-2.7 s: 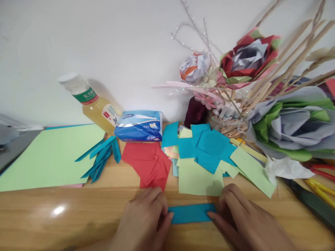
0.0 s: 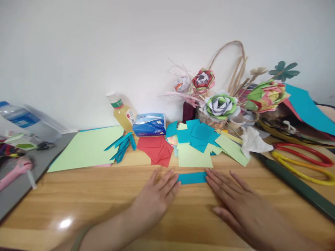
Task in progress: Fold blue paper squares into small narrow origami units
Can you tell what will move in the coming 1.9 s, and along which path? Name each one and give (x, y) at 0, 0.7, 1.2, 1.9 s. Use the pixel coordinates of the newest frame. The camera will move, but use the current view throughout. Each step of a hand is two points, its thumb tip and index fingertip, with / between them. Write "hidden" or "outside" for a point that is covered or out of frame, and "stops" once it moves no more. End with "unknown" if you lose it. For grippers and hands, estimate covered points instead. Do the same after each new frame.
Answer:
folded blue paper strip: (192, 178) (192, 183) (190, 186) (200, 200)
left hand: (174, 195)/(180, 183) (165, 189)/(174, 182) (183, 191)/(184, 182) (181, 180)/(184, 184)
right hand: (212, 206)/(202, 179) (208, 189)/(202, 175) (198, 181)/(196, 180) (199, 183)/(190, 176)

